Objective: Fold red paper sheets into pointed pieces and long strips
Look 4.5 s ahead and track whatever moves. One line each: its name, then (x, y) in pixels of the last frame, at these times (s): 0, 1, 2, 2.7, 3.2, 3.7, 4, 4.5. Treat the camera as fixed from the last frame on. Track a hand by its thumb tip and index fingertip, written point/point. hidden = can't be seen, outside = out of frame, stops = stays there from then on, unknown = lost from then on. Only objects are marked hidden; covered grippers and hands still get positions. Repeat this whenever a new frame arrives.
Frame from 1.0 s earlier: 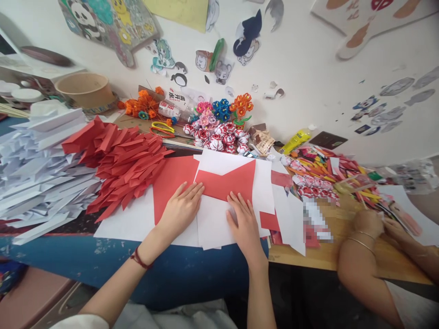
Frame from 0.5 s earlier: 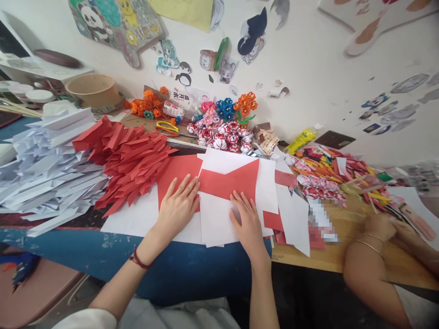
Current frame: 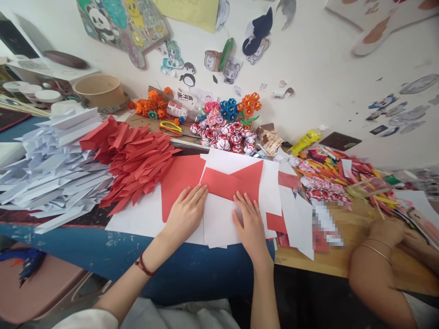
left hand: (201, 204)/(211, 189) (219, 209)/(227, 194) (218, 208)/(228, 194) (218, 207)/(228, 195) (206, 199)/(218, 189) (196, 196)/(204, 183) (223, 195)/(218, 197) (222, 195)/(217, 196)
right hand: (236, 211)/(233, 196) (236, 211)/(234, 195) (249, 217)/(242, 200) (264, 223)/(262, 203) (242, 212)/(238, 196) (249, 219)/(247, 204) (249, 218)/(242, 200) (249, 218)/(242, 201)

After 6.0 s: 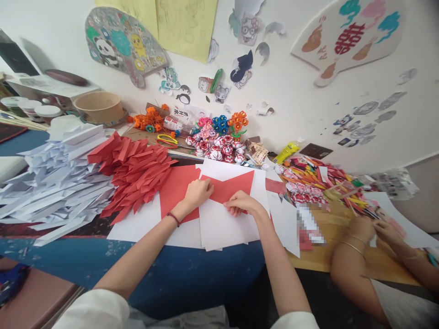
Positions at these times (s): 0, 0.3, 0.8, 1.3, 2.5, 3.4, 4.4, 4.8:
large creased red paper sheet: (230, 186) (230, 188) (231, 191) (234, 191) (201, 203) (207, 203) stops
left hand: (211, 186)/(208, 190) (210, 187)/(208, 190) (210, 187)/(208, 191) (229, 199)/(226, 186) (189, 195)/(185, 194) (211, 171)/(215, 173) (215, 173)/(214, 176) (215, 171)/(213, 174)
right hand: (222, 205)/(228, 210) (230, 208)/(236, 214) (248, 215)/(254, 223) (254, 206)/(253, 212) (219, 188)/(221, 173) (216, 176)/(213, 177) (218, 173)/(215, 178) (219, 171)/(216, 176)

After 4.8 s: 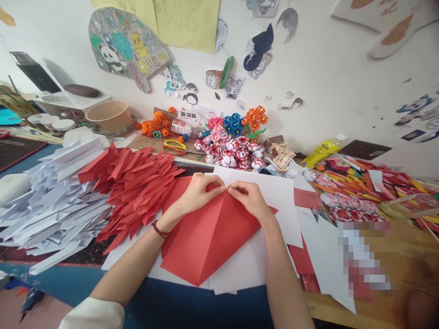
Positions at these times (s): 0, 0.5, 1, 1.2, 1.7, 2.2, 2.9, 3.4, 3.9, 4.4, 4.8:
large creased red paper sheet: (216, 230) (223, 228) (224, 227) (232, 226) (233, 229) (245, 222) (245, 217) (247, 218) (248, 216) (253, 221) (241, 219)
narrow red paper strip: hidden (201, 231) (204, 230) (203, 232) (202, 233) (202, 229) (196, 232) (198, 229) (190, 238) (215, 238) (282, 220)
left hand: (225, 188)/(223, 190) (204, 188)/(196, 192) (197, 193)/(191, 200) (195, 194)/(189, 203) (191, 211)/(181, 225) (189, 228)/(179, 242) (181, 250)/(169, 268) (179, 265)/(170, 277) (171, 279)/(160, 296) (194, 274)/(190, 278) (236, 257)/(235, 237)
right hand: (229, 189)/(226, 193) (226, 190)/(226, 190) (226, 191)/(227, 197) (226, 191)/(227, 197) (225, 193)/(226, 199) (224, 207)/(225, 205) (224, 209)/(223, 216) (222, 221)/(221, 223) (223, 221)/(221, 223) (235, 227)/(228, 231) (305, 230)/(296, 223)

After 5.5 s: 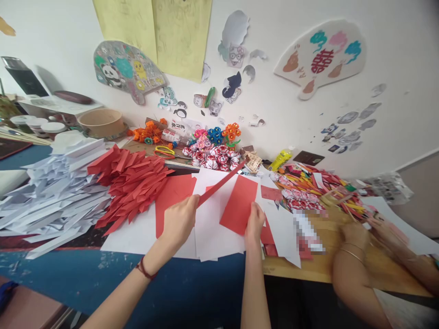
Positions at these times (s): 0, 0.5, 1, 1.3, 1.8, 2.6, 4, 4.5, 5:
large creased red paper sheet: (219, 184) (226, 163) (229, 168) (231, 170) (217, 179) (220, 171) (231, 179) (228, 179) (223, 176)
narrow red paper strip: (239, 205) (210, 222) stops
left hand: (192, 204)/(196, 203) (209, 165)/(209, 170) (220, 186)/(216, 164) (219, 184)/(217, 165) (206, 172)/(205, 170) (207, 174)/(208, 170) (206, 194)/(224, 175) (219, 184)/(216, 171) (217, 184)/(213, 175)
right hand: (254, 204)/(250, 202) (253, 170)/(237, 165) (233, 175)/(233, 175) (231, 176)/(232, 178) (232, 180)/(234, 177) (241, 178)/(241, 174) (236, 177)/(235, 173) (232, 177)/(231, 175) (227, 179)/(226, 175)

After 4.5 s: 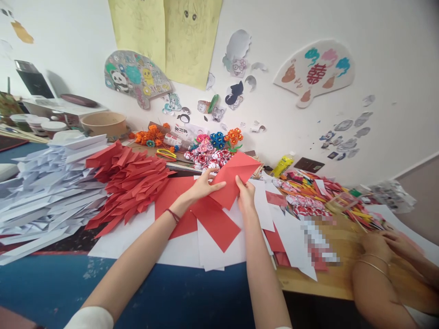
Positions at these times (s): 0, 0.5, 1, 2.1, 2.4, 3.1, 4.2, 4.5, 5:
large creased red paper sheet: (234, 178) (228, 175) (230, 177) (221, 182) (221, 182) (230, 176) (223, 174) (226, 183) (216, 200)
left hand: (226, 182)/(221, 171) (223, 182)/(218, 174) (224, 185)/(221, 176) (217, 171)/(213, 173) (217, 174)/(209, 177) (220, 176)/(218, 175) (212, 165)/(213, 169) (217, 170)/(217, 176) (214, 175)/(213, 180)
right hand: (238, 176)/(236, 176) (233, 178)/(231, 175) (232, 180)/(233, 176) (227, 181)/(227, 178) (228, 181)/(227, 177) (246, 173)/(239, 165) (236, 173)/(235, 168) (237, 175)/(234, 172) (234, 176)/(230, 176)

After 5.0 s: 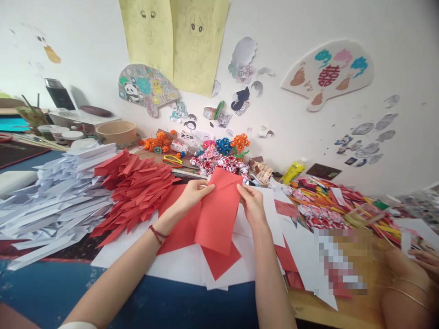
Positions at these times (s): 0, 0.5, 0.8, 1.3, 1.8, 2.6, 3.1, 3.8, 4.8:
large creased red paper sheet: (219, 210) (212, 221) (213, 223) (214, 223) (213, 223) (213, 224) (215, 223) (208, 216) (218, 212)
left hand: (217, 184)/(216, 189) (214, 190)/(212, 191) (217, 195)/(216, 198) (217, 196)/(216, 199) (217, 198)/(216, 198) (216, 194)/(215, 195) (217, 177)/(211, 184) (211, 173)/(209, 179) (218, 184)/(209, 193)
right hand: (239, 185)/(235, 184) (235, 186)/(231, 190) (236, 186)/(233, 190) (240, 188)/(237, 196) (241, 190)/(239, 199) (239, 190)/(237, 197) (241, 187)/(236, 191) (231, 189)/(230, 195) (239, 187)/(237, 192)

